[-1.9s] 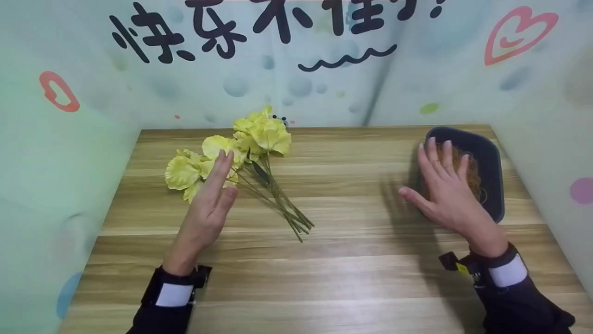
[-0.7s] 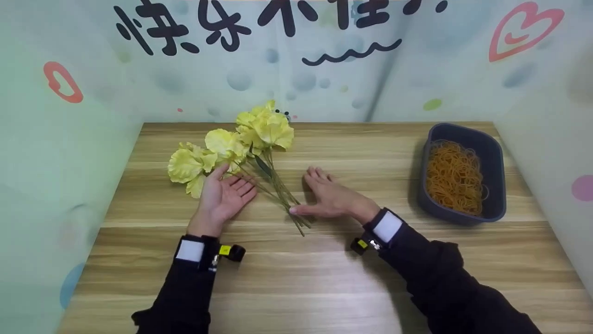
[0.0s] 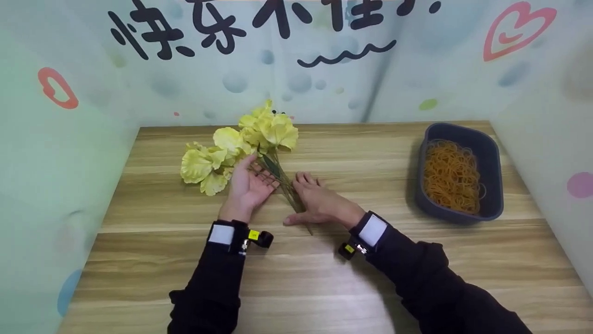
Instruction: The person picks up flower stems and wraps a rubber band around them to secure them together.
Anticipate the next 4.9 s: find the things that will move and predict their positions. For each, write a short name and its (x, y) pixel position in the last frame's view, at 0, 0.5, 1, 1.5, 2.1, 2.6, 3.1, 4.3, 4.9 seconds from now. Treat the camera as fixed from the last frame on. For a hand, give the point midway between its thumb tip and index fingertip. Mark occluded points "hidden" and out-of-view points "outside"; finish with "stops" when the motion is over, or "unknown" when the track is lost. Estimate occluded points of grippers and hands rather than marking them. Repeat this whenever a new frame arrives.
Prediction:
bunch of yellow flowers: (252, 158) (253, 154) (244, 143) (236, 149) (225, 151) (227, 151) (229, 153) (211, 157) (211, 158)
left hand: (258, 151) (265, 148) (264, 144) (252, 139) (246, 150) (241, 147) (242, 149) (224, 148) (222, 149)
right hand: (287, 192) (295, 188) (292, 183) (296, 207) (294, 205) (298, 208) (301, 209) (438, 133) (438, 153)

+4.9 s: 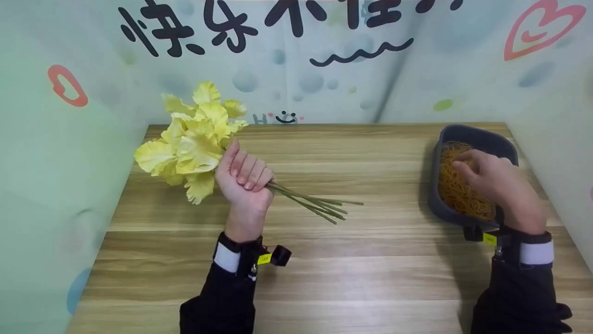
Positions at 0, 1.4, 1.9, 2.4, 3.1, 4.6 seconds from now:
orange rubber band: hidden hidden (459, 163) (463, 140) (434, 154) (350, 205)
right hand: (454, 156) (449, 166) (463, 150) (472, 136) (435, 146) (351, 199)

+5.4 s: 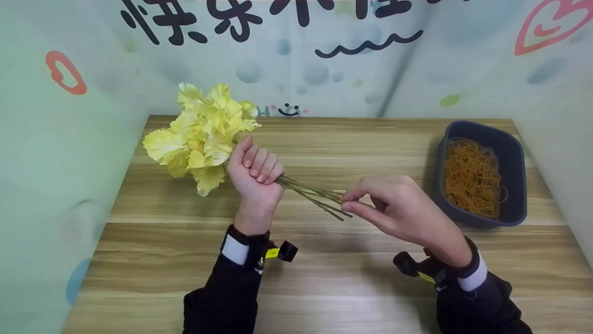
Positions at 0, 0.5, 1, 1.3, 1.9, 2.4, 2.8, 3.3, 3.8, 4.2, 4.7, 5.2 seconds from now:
bunch of yellow flowers: (228, 153) (230, 152) (235, 151) (241, 152) (261, 154) (268, 155) (262, 154) (238, 153) (225, 154) (224, 155) (226, 153) (229, 152)
orange rubber band: (340, 201) (331, 203) (332, 202) (327, 202) (329, 201) (331, 196) (330, 196) (313, 197) (302, 201) (302, 205) (303, 210) (308, 209)
left hand: (247, 144) (249, 144) (255, 145) (260, 146) (280, 153) (287, 155) (282, 153) (254, 146) (242, 147) (240, 148) (246, 148) (252, 149)
right hand: (341, 200) (337, 204) (339, 205) (336, 204) (337, 183) (346, 164) (343, 168) (323, 190) (306, 219) (307, 234) (305, 243) (309, 230)

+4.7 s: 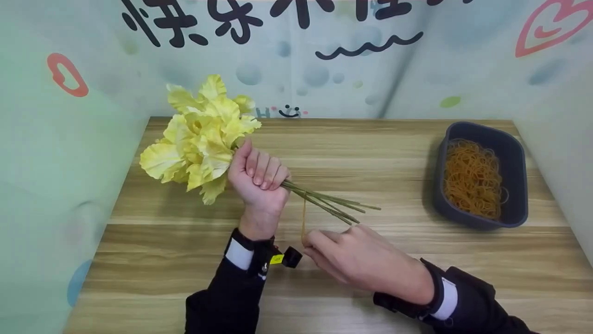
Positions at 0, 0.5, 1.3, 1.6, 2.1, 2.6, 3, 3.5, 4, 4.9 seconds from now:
bunch of yellow flowers: (227, 155) (229, 154) (235, 151) (238, 151) (245, 151) (242, 153) (237, 153) (229, 155) (223, 156) (223, 158)
orange rubber band: (304, 212) (308, 211) (321, 198) (327, 194) (331, 196) (323, 202) (317, 206) (310, 203) (305, 201) (305, 207)
left hand: (246, 150) (253, 151) (259, 151) (263, 150) (268, 154) (261, 153) (254, 153) (248, 153) (241, 151) (242, 153)
right hand: (306, 244) (309, 232) (335, 189) (346, 176) (351, 161) (329, 171) (313, 187) (301, 205) (302, 215) (298, 240)

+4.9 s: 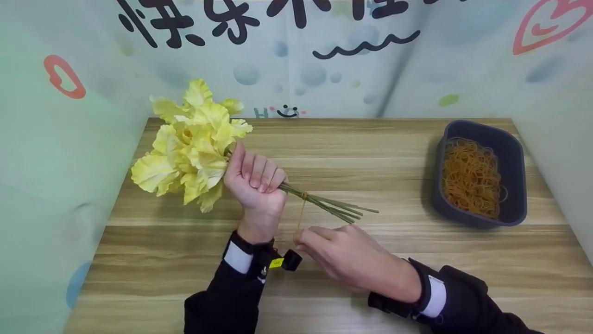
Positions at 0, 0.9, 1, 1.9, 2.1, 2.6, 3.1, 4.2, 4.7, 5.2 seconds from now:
bunch of yellow flowers: (221, 159) (220, 157) (221, 156) (245, 155) (247, 155) (241, 155) (232, 156) (218, 157) (212, 157) (208, 158)
orange rubber band: (303, 207) (316, 197) (319, 197) (328, 204) (329, 206) (322, 207) (314, 205) (303, 201) (297, 199) (295, 196)
left hand: (240, 153) (247, 154) (248, 155) (266, 157) (268, 159) (264, 158) (252, 156) (239, 154) (233, 153) (228, 152)
right hand: (296, 240) (335, 201) (344, 191) (343, 162) (335, 167) (313, 187) (313, 189) (298, 224) (295, 229) (313, 221)

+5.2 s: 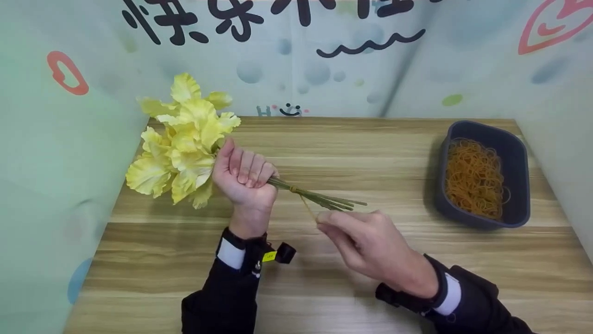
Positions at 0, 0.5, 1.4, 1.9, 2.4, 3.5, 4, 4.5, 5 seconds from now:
bunch of yellow flowers: (210, 156) (212, 155) (208, 155) (208, 153) (217, 150) (225, 149) (237, 150) (238, 150) (233, 150)
orange rubber band: (298, 195) (303, 185) (304, 181) (303, 184) (309, 190) (312, 199) (319, 206) (320, 208) (318, 202)
left hand: (231, 150) (232, 150) (231, 149) (231, 147) (240, 147) (247, 149) (258, 152) (259, 151) (253, 150)
right hand: (316, 220) (362, 188) (379, 169) (378, 178) (385, 182) (347, 202) (329, 200) (328, 202) (340, 175)

